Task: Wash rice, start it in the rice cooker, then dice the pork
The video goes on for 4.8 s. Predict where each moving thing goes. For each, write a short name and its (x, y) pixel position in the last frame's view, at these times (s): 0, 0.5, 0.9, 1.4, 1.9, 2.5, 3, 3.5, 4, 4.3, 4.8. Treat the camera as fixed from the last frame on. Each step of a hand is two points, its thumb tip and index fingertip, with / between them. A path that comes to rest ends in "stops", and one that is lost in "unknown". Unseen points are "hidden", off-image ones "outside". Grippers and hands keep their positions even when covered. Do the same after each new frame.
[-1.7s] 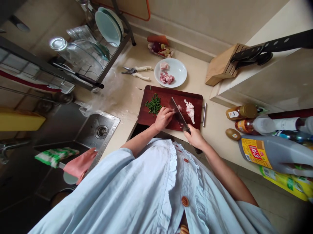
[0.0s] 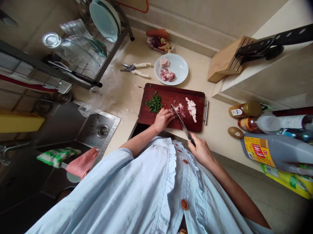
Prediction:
kitchen knife with black handle: (182, 123) (176, 115) (175, 114) (184, 115) (184, 117) (183, 119) (180, 123) (174, 113) (182, 116) stops
left hand: (175, 117)/(174, 116) (175, 117)/(174, 115) (175, 117)/(174, 115) (170, 113)/(172, 109) (163, 103)/(162, 106) (174, 117)/(174, 116) (174, 116)/(174, 115) (173, 116)/(173, 115) (175, 115)/(174, 111) (175, 114)/(173, 115) (176, 114)/(176, 114)
right hand: (190, 141)/(187, 134) (184, 134)/(182, 130) (184, 133)/(181, 129) (186, 130)/(184, 128) (188, 135)/(186, 133) (188, 136)/(186, 131) (187, 138)/(184, 133) (183, 132)/(181, 128) (186, 130)/(184, 128) (188, 130)/(187, 130) (190, 134)/(187, 129)

